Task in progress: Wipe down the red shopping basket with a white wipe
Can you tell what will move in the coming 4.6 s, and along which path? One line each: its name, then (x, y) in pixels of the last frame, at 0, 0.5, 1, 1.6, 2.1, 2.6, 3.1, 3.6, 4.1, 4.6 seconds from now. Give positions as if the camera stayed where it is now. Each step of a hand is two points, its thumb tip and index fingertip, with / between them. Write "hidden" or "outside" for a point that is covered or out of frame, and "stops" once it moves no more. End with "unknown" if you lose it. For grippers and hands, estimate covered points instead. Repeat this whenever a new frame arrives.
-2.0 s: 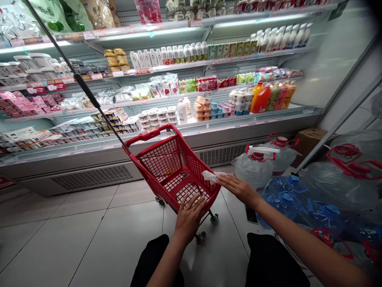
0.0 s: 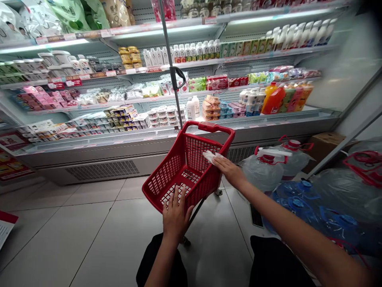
red wheeled shopping basket: (186, 171) (191, 169) (193, 170) (192, 172) (192, 170) (195, 171) (195, 167) (191, 169) (189, 167) (188, 164)
white wipe: (210, 157) (221, 150) (222, 152) (203, 172) (198, 178) (216, 155) (200, 187) (199, 190) (203, 169) (210, 177)
left hand: (190, 205)/(185, 188) (199, 201)/(196, 184) (201, 202)/(198, 184) (203, 205)/(197, 185) (190, 206)/(188, 189) (198, 203)/(192, 185) (203, 200)/(195, 183) (202, 205)/(195, 187) (184, 203)/(184, 187) (194, 205)/(195, 187)
right hand: (221, 169)/(209, 162) (234, 160)/(222, 153) (237, 164)/(224, 157) (220, 182)/(207, 176) (210, 192)/(198, 184) (229, 163)/(217, 155) (215, 199)/(203, 193) (209, 207)/(198, 200) (217, 184)/(203, 176) (227, 195)/(211, 185)

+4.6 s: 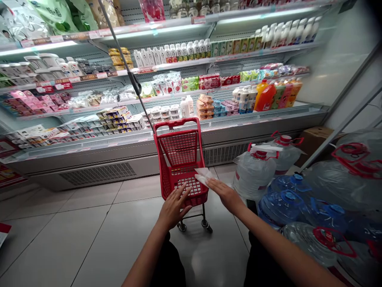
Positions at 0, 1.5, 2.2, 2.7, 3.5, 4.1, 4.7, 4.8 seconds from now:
red wheeled shopping basket: (181, 163) (189, 166) (196, 165) (197, 167) (200, 166) (197, 167) stops
white wipe: (204, 175) (214, 178) (197, 169) (225, 168) (187, 167) (209, 168) (226, 170) (215, 169)
left hand: (189, 203)/(189, 186) (193, 189)/(194, 171) (189, 188)/(191, 170) (181, 183)/(186, 167) (182, 183)/(184, 165) (184, 186)/(186, 169) (183, 185)/(189, 168) (185, 187)/(191, 168)
right hand: (220, 192)/(204, 183) (225, 196)/(214, 182) (202, 188)/(194, 173) (227, 185)/(219, 169) (189, 181)/(182, 167) (212, 183)/(203, 168) (233, 181)/(222, 169) (220, 181)/(210, 169)

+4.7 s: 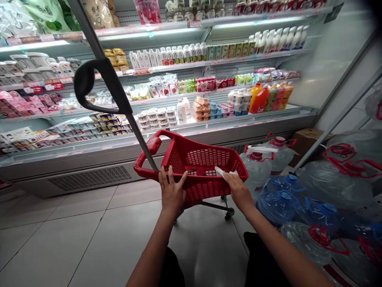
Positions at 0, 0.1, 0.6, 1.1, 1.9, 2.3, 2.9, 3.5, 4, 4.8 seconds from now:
red wheeled shopping basket: (193, 170) (193, 170) (192, 169) (187, 168) (191, 168) (192, 164) (190, 163) (185, 170) (182, 173) (182, 172)
white wipe: (224, 172) (213, 172) (231, 173) (214, 180) (224, 186) (213, 195) (215, 191) (208, 198) (199, 174) (200, 166)
left hand: (180, 189)/(187, 171) (183, 191)/(189, 171) (178, 188)/(182, 169) (192, 195)/(199, 176) (200, 193)/(198, 181) (211, 199)/(203, 182) (211, 202)/(204, 184) (200, 212)/(199, 196) (189, 213)/(188, 196) (180, 204)/(168, 188)
right hand: (231, 184)/(220, 172) (218, 184)/(208, 172) (241, 187)/(229, 173) (223, 192)/(211, 180) (241, 199)/(228, 190) (224, 215)/(210, 205) (226, 207)/(214, 197) (226, 204)/(213, 203) (209, 174)/(197, 172) (213, 175)/(200, 168)

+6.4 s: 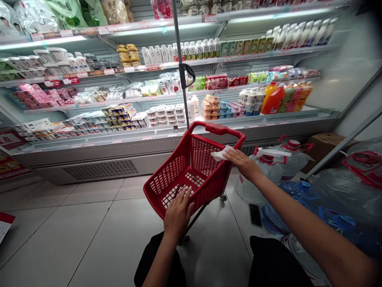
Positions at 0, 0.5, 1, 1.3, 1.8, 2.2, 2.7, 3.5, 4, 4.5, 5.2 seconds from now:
red wheeled shopping basket: (191, 173) (190, 172) (191, 172) (191, 173) (191, 172) (191, 173) (194, 170) (196, 171) (201, 169) (207, 167) (201, 169)
white wipe: (221, 154) (202, 178) (206, 171) (200, 178) (206, 172) (215, 161) (205, 175) (203, 180) (219, 191) (216, 195) (226, 196)
left hand: (191, 203)/(191, 187) (190, 203)/(190, 188) (195, 203)/(189, 185) (195, 204)/(188, 186) (196, 203)/(189, 185) (193, 210)/(187, 189) (191, 215)/(182, 189) (184, 210)/(177, 186) (188, 206)/(189, 188) (200, 210)/(200, 194) (206, 201)/(206, 182)
right hand: (234, 161)/(222, 155) (216, 184)/(202, 181) (217, 182)/(204, 173) (217, 183)/(203, 178) (217, 183)/(204, 174) (232, 170)/(217, 163) (217, 186)/(205, 177) (217, 193)/(204, 184) (240, 209)/(224, 196) (232, 218)/(216, 203) (244, 216)/(232, 199)

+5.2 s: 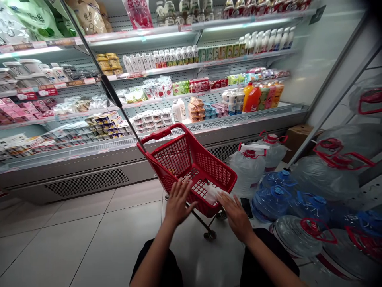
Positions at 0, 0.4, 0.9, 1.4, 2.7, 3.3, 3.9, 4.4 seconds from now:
white wipe: (213, 193) (222, 185) (210, 171) (204, 169) (176, 166) (192, 166) (207, 164) (225, 159)
left hand: (195, 201)/(193, 182) (193, 195)/(194, 178) (174, 184)/(173, 170) (167, 184)/(167, 168) (165, 185)/(167, 167) (168, 185)/(170, 169) (173, 184)/(175, 167) (186, 187)/(189, 170)
right hand: (230, 210)/(217, 195) (227, 205)/(220, 189) (218, 186)/(212, 173) (211, 182)/(205, 170) (187, 183)/(176, 170) (200, 181)/(191, 167) (220, 181)/(210, 168) (227, 176)/(220, 161)

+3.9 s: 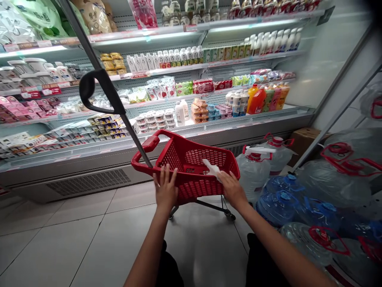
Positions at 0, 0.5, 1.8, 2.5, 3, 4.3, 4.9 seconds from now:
red wheeled shopping basket: (188, 167) (189, 166) (189, 169) (186, 177) (186, 176) (189, 177) (191, 177)
white wipe: (211, 167) (231, 163) (230, 179) (224, 196) (216, 203) (202, 196) (210, 173)
left hand: (176, 187)/(179, 169) (190, 191)/(193, 173) (186, 194)/(190, 175) (200, 203)/(193, 186) (196, 204)/(195, 187) (192, 205)/(181, 186) (192, 210)/(186, 190)
right hand: (225, 185)/(215, 172) (233, 181)/(226, 165) (234, 188)/(222, 178) (237, 198)/(225, 191) (221, 219)/(208, 213) (205, 215)/(192, 212) (216, 186)/(203, 180)

